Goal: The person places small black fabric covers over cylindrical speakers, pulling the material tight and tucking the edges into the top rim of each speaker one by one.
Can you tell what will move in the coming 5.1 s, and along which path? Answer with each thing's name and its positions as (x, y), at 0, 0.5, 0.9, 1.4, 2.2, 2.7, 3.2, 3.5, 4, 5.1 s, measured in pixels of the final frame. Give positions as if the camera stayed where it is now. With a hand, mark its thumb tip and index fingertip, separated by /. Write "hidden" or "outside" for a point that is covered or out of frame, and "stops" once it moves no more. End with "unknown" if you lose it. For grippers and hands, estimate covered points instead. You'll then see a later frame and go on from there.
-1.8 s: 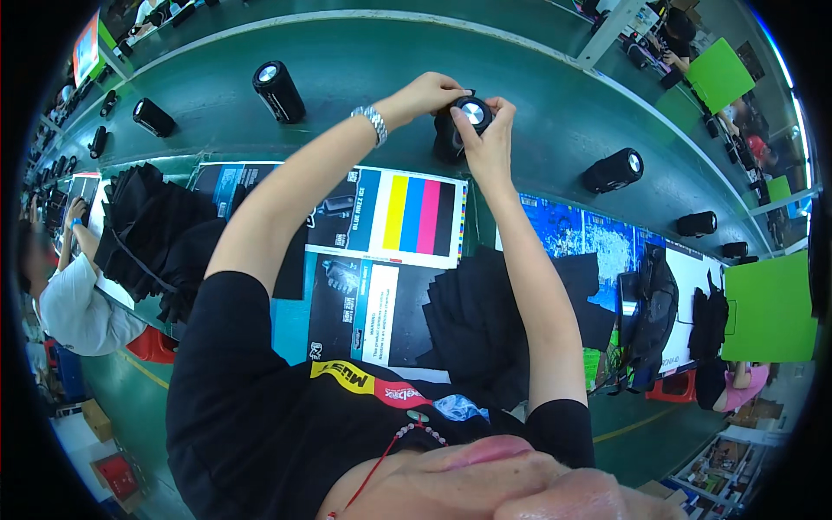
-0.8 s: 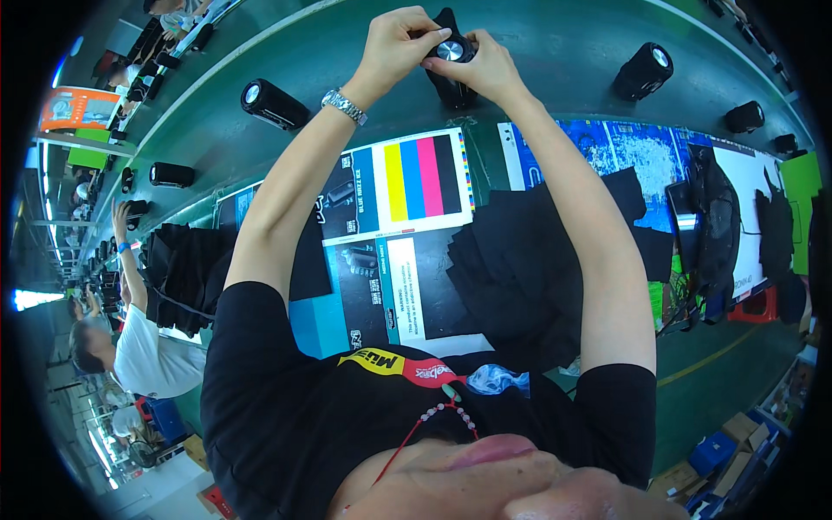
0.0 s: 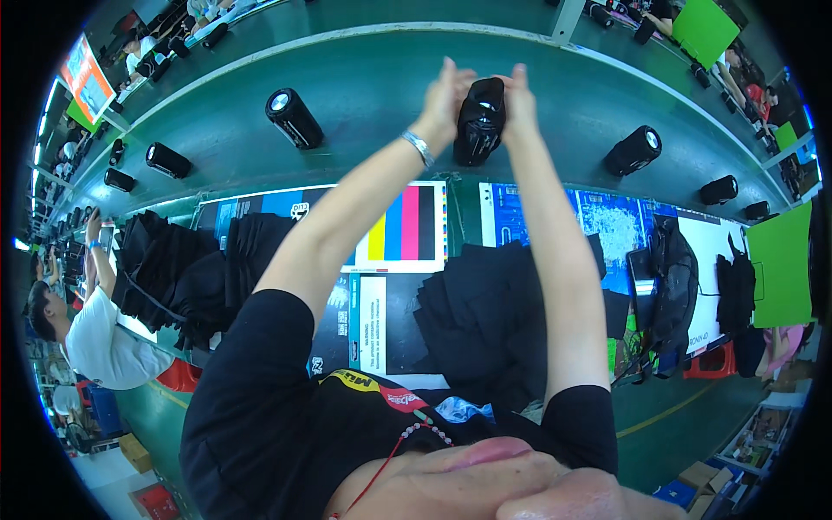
black cylindrical speaker: (478, 125) (490, 128) (606, 153) stops
black cylindrical speaker: (294, 118) (294, 118) (294, 118) (294, 118) (294, 118) (294, 118) (294, 118) (294, 118) (294, 118) (433, 111)
black fabric cover: (482, 107) (489, 140) (601, 157) stops
black fabric cover: hidden hidden hidden (334, 233) (347, 255) (393, 206) (392, 90) (432, 86) (434, 102) (447, 113)
left hand: (455, 59)/(483, 73) (460, 94)/(472, 108) (305, 228)/(288, 215) (299, 241)/(299, 231) (323, 234)/(328, 228) (348, 184)/(363, 185) (368, 77)/(373, 75) (395, 73)/(395, 78) (422, 60)/(432, 74) (448, 99)/(432, 70)
right hand: (519, 64)/(493, 77) (515, 97)/(501, 105) (554, 119)/(545, 119) (335, 209)/(328, 208) (348, 247)/(340, 240) (393, 158)/(394, 161) (404, 62)/(414, 65) (441, 71)/(438, 76) (452, 92)/(450, 94) (462, 108)/(473, 110)

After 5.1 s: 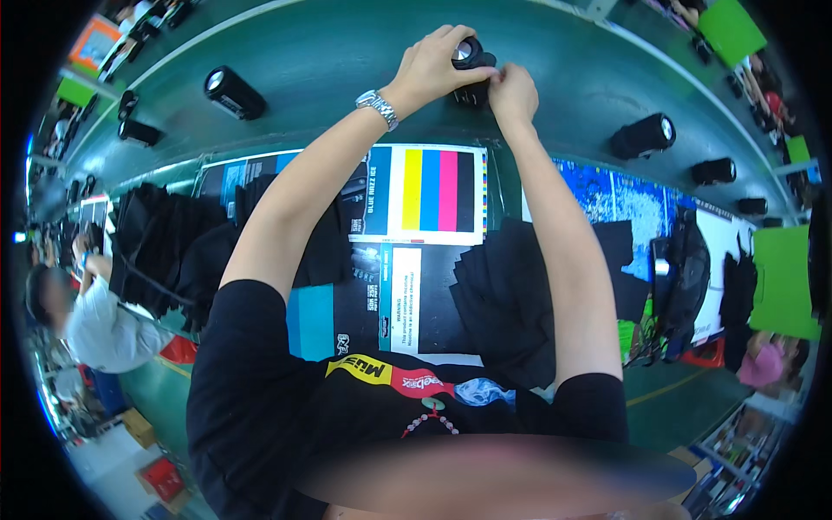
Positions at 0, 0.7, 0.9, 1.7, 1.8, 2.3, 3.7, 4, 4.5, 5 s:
black cylindrical speaker: (469, 73) (451, 74) (457, 80) (481, 81) (481, 81) (503, 85) (528, 139) stops
black fabric cover: (474, 75) (452, 68) (454, 81) (484, 58) (484, 58) (501, 99) (527, 142) stops
black fabric cover: hidden hidden hidden hidden hidden hidden (285, 205) (334, 232) (344, 194) (352, 203)
black fabric cover: hidden hidden hidden hidden hidden hidden (375, 224) (380, 235) (385, 220) (390, 246)
left hand: (485, 62)/(467, 29) (435, 23)/(440, 21) (460, 36)/(452, 43) (455, 2)/(463, 5) (439, 0)/(461, 10) (469, 48)/(502, 66) (303, 213)/(291, 207) (323, 197)/(320, 191) (350, 207)/(331, 198) (341, 206)/(342, 193)
right hand: (492, 72)/(502, 75) (437, 79)/(459, 55) (441, 70)/(463, 57) (549, 41)/(521, 43) (547, 25)/(508, 33) (527, 64)/(509, 62) (387, 185)/(376, 166) (362, 179)/(360, 180) (387, 166)/(378, 165) (363, 181)/(350, 175)

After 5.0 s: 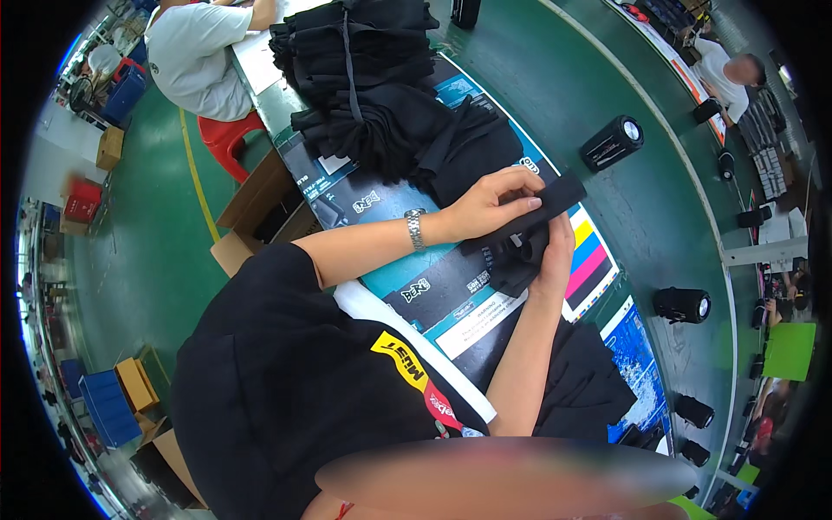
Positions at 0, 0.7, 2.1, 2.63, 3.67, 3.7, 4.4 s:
black cylindrical speaker: (611, 143) (611, 143) (611, 143) (611, 143) (674, 235) (670, 230) (688, 268)
black fabric cover: (536, 211) (521, 203) (650, 189) (651, 192) (642, 230) (640, 225) (650, 252)
black fabric cover: (516, 264) (535, 275) (631, 240) (632, 238) (629, 276) (627, 273) (630, 291)
left hand: (534, 205)/(544, 198) (538, 165)/(543, 177) (645, 166)/(643, 171) (683, 183)/(652, 185) (650, 205)/(645, 207) (644, 203)/(639, 202) (692, 203)/(680, 221)
right hand: (555, 207)/(546, 192) (544, 211)/(556, 207) (664, 204)/(662, 199) (664, 205)/(664, 206) (667, 246)/(663, 241) (666, 245)/(663, 240) (667, 253)/(663, 250)

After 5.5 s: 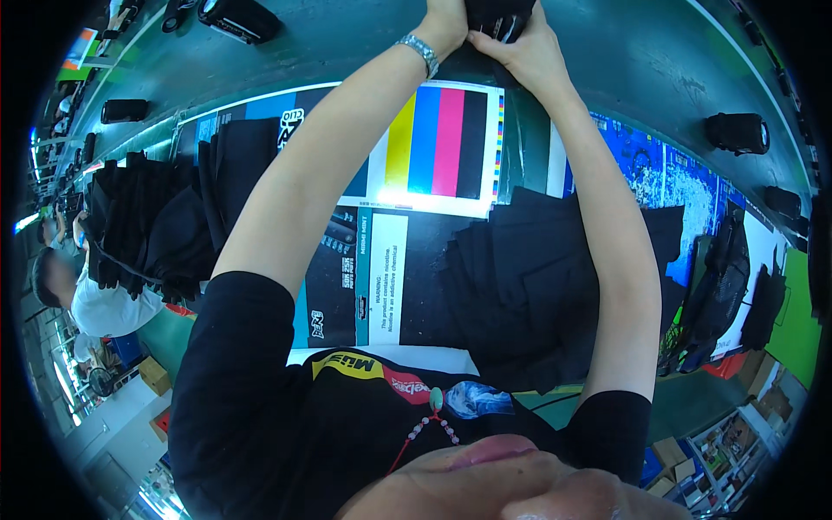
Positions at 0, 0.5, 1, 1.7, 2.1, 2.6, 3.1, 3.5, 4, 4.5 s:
black cylindrical speaker: (499, 16) (521, 20) (501, 66) (512, 10) (523, 15) (545, 12) (550, 10) (556, 19) (567, 10) (546, 11)
black fabric cover: (498, 18) (518, 21) (506, 14) (488, 3) (502, 22) (528, 14) (536, 1) (543, 18) (554, 13) (538, 37)
black fabric cover: hidden hidden hidden (587, 78) (587, 77) (555, 93) (568, 100) (571, 100) (582, 98) (577, 111)
left hand: outside outside outside outside outside outside outside outside/(556, 0) outside outside
right hand: (478, 31)/outside (488, 42)/(519, 12) (510, 45)/(531, 12) (537, 30)/outside (532, 31)/outside (533, 11)/(547, 4) (547, 8)/(558, 5) (560, 19)/(569, 18) (571, 13)/(586, 4) (564, 24)/(564, 15)

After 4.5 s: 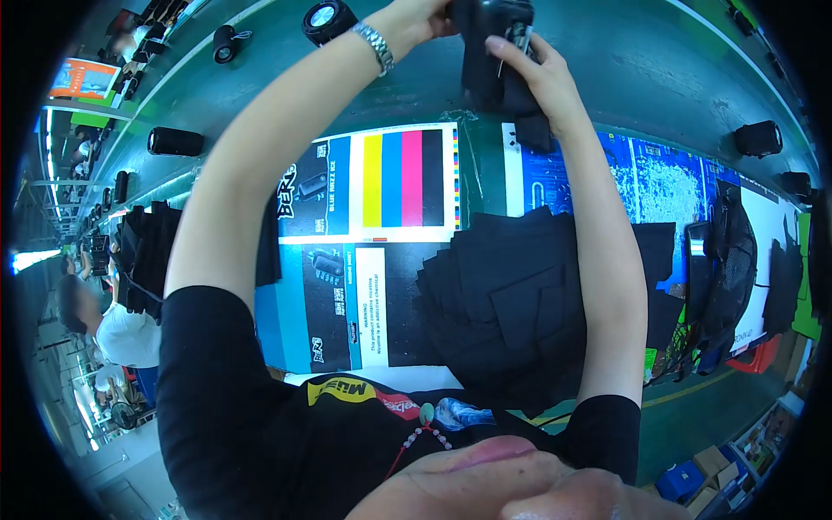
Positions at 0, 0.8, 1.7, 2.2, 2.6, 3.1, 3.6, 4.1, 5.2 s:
black cylindrical speaker: (494, 39) (440, 12) (456, 3) (557, 48) (547, 40) (576, 50) (582, 30) (562, 42) (685, 75)
black fabric cover: (486, 65) (417, 13) (460, 21) (541, 54) (542, 56) (581, 45) (583, 16) (562, 56) (680, 79)
black fabric cover: (530, 126) (496, 106) (523, 134) (554, 120) (570, 113) (611, 104) (641, 100) hidden (474, 81)
left hand: outside/(479, 3) outside outside outside outside/(530, 6) (613, 15)/(595, 3) outside (536, 5)/(555, 10) (453, 70)/(468, 78)
right hand: (493, 47)/(504, 38) (465, 43)/(485, 15) (474, 28)/(496, 34) (547, 63)/(542, 6) (531, 42)/(572, 10) (563, 34)/(570, 35) (615, 45)/(611, 35) (588, 13)/(575, 17) (546, 64)/(524, 36)

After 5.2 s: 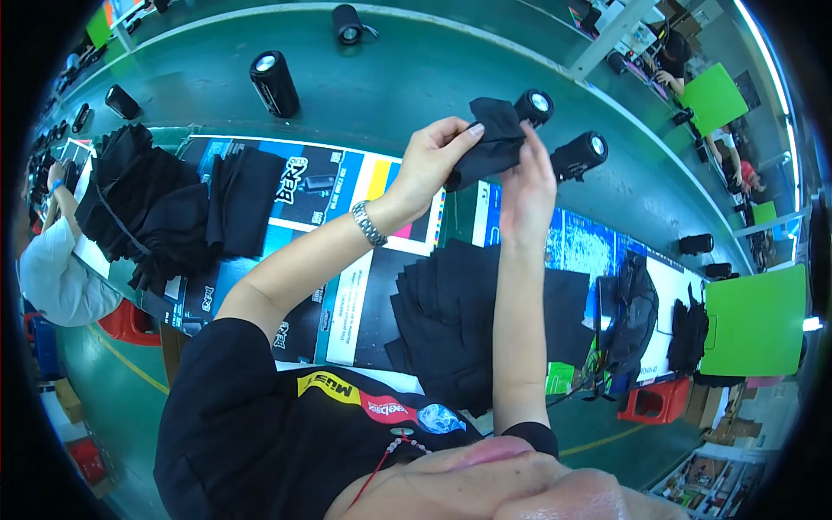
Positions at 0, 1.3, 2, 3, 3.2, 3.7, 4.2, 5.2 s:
black cylindrical speaker: (528, 113) (528, 113) (528, 113) (510, 140) (521, 140) (511, 101) (550, 145) (563, 161)
black fabric cover: (486, 143) (538, 160) (531, 100) (496, 152) (506, 152) (496, 103) (538, 119) (544, 142)
left hand: (481, 132)/(485, 140) (525, 121)/(533, 130) (517, 87)/(520, 92) (493, 115)/(492, 121) (498, 116)/(494, 111) (467, 68)/(509, 76) (529, 91)/(528, 90) (555, 97)/(557, 97)
right hand: (533, 145)/(524, 124) (570, 144)/(567, 133) (558, 108)/(552, 111) (520, 150)/(520, 156) (525, 158)/(525, 163) (546, 126)/(521, 128) (521, 138)/(554, 128) (576, 145)/(548, 127)

